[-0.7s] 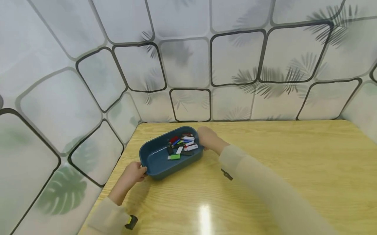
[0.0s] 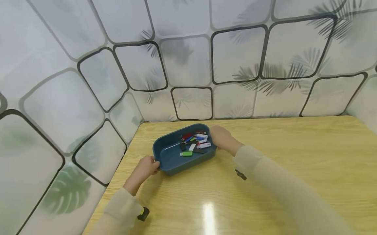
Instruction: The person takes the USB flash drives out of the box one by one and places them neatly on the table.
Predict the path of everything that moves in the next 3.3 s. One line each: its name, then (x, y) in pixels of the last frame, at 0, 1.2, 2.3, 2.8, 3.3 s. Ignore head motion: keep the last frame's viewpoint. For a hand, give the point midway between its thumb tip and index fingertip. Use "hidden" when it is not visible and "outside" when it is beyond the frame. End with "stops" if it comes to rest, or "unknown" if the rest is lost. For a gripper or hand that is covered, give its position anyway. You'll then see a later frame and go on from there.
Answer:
blue plastic box: (184, 149) (221, 148) (240, 154) stops
left hand: (156, 165) (187, 159) (204, 162) stops
right hand: (215, 139) (254, 149) (277, 164) (277, 164) (268, 155)

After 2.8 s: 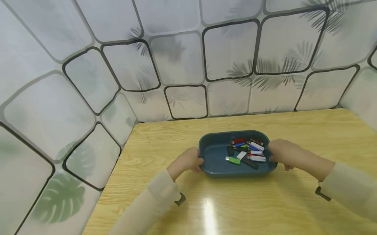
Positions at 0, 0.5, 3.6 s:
right hand: (272, 161) (263, 153) unknown

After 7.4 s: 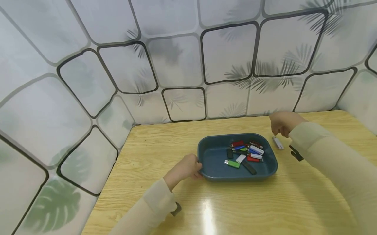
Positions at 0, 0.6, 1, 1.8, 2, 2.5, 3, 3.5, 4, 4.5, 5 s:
green USB flash drive: (232, 164) (232, 164) (232, 164) (232, 164) (232, 164) (232, 164) (232, 164) (234, 165) (235, 165) (236, 160) (241, 155)

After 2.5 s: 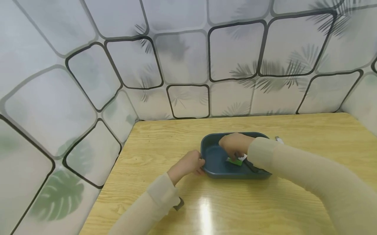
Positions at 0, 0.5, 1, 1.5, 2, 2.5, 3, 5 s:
green USB flash drive: (236, 161) (236, 161) (237, 163) (239, 162) (240, 158) (244, 153) (253, 145) (294, 142)
right hand: (229, 154) (229, 157) (230, 159) (232, 160) (235, 156) (237, 151) (248, 142) (289, 136)

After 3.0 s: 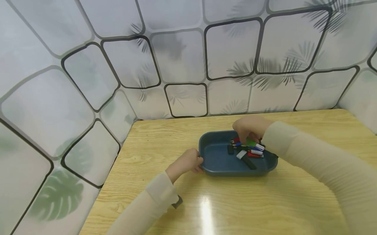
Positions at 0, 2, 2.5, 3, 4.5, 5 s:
green USB flash drive: (250, 143) (291, 139) hidden hidden (290, 139) (290, 139)
right hand: (245, 140) (287, 134) unknown

